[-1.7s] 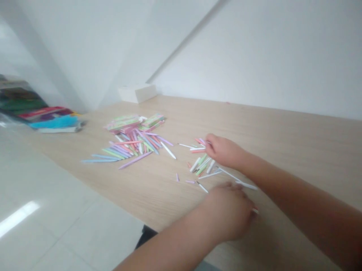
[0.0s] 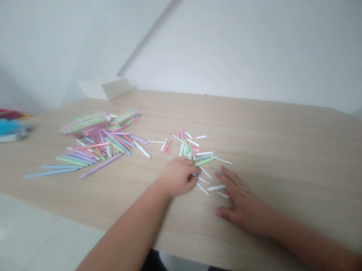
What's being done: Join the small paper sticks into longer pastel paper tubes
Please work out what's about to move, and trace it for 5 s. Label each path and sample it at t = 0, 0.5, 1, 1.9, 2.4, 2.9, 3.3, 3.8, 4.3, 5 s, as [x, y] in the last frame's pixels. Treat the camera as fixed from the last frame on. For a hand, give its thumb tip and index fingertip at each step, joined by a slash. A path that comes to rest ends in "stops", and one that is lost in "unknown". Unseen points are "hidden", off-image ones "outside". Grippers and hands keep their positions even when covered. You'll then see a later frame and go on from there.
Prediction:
white tapered tube: [216, 187] [205, 179] [208, 170] [203, 169] [208, 175] stops
thin white stick: [222, 160] [222, 160] [216, 154] [198, 153] stops
small white clip: [223, 195] [217, 183] [209, 167] stops
left hand: [198, 177]/[198, 177] [203, 168]/[204, 167] [201, 160]/[201, 161] [192, 141]/[193, 139] [188, 137]/[187, 137] [199, 152]/[200, 149] [202, 158]/[201, 157] stops
right hand: [219, 208]/[216, 174] [198, 183]/[199, 157] [212, 164]/[212, 149] [207, 166]/[199, 165] [212, 165]/[210, 168] [215, 158]/[212, 158] [210, 159]/[211, 157] stops

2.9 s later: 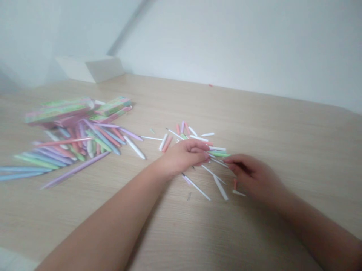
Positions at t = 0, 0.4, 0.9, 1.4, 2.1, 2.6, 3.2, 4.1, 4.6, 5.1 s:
white tapered tube: [221, 188] [221, 188] [221, 188] [221, 188] [221, 188] [221, 188] [221, 188] [221, 188] [211, 181] [199, 176]
thin white stick: [218, 161] [218, 161] [217, 161] [217, 162] [217, 162] [217, 161] [217, 161] [229, 165] stops
left hand: [210, 156]/[210, 152] [214, 164]/[211, 162] [213, 164]/[209, 162] [213, 164]/[209, 163] [213, 164]/[209, 163] [214, 163]/[209, 163] [214, 162]/[211, 165] [197, 133]/[198, 137] [156, 109]/[156, 112] [153, 110]/[153, 113]
right hand: [230, 164]/[225, 164] [225, 168]/[225, 164] [226, 170]/[227, 167] [226, 168]/[225, 165] [226, 169]/[225, 166] [225, 168]/[225, 166] [224, 168]/[224, 166] [251, 235]/[256, 193] [206, 189]/[204, 157] [189, 140]/[185, 137]

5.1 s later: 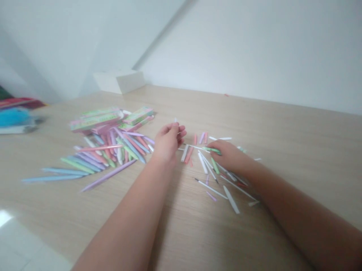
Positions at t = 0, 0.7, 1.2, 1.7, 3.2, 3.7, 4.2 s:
long green tube: [237, 166] [233, 165] [242, 163] [242, 163] hidden [235, 169] [256, 170]
thin white stick: [256, 160] [256, 160] [265, 187] [261, 209] [256, 187] [249, 176] [244, 174]
left hand: [179, 122]/[179, 125] [201, 142]/[200, 147] [206, 149]/[205, 151] [208, 151]/[207, 152] [207, 154]/[206, 155] [207, 161]/[206, 163] [211, 162]/[210, 162]
right hand: [210, 152]/[205, 149] [225, 151]/[220, 148] [268, 211]/[263, 174] [253, 233]/[247, 180] unknown

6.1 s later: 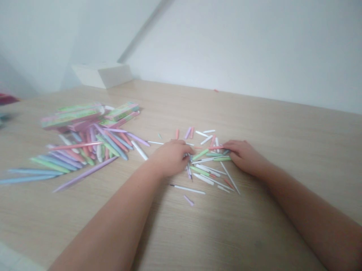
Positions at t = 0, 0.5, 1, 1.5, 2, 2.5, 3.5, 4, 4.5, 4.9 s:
left hand: [190, 157]/[193, 157] [192, 158]/[193, 158] [193, 159]/[193, 159] [195, 159]/[192, 159] [195, 159]/[191, 159] [195, 159]/[192, 160] [207, 152]/[206, 152] [212, 160]/[212, 159] [204, 153]/[206, 150] [203, 156]/[206, 150]

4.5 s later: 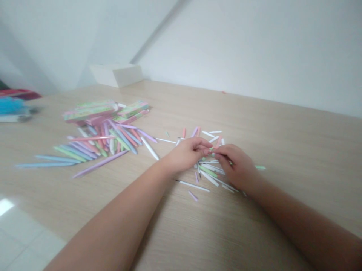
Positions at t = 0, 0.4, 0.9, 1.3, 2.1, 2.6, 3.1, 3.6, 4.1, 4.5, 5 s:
short purple tube: [195, 132] [195, 132] [195, 132] [195, 132] [195, 132] [195, 132] [195, 132] [195, 132] [197, 130] [202, 136] [198, 155]
left hand: [210, 151]/[213, 149] [209, 154]/[212, 149] [208, 154]/[211, 149] [208, 154]/[211, 150] [206, 155]/[212, 153] [208, 158]/[213, 155] [196, 141]/[199, 138] [183, 129]/[186, 128] [196, 135]/[191, 135] [197, 139]/[197, 140] [191, 157]/[191, 157]
right hand: [217, 155]/[212, 155] [217, 156]/[212, 156] [217, 157]/[215, 150] [218, 157]/[217, 150] [217, 159]/[214, 158] [215, 160]/[213, 159] [220, 153]/[212, 148] [217, 154]/[215, 147] [218, 153]/[214, 147] [217, 152]/[214, 150] [215, 159]/[210, 157]

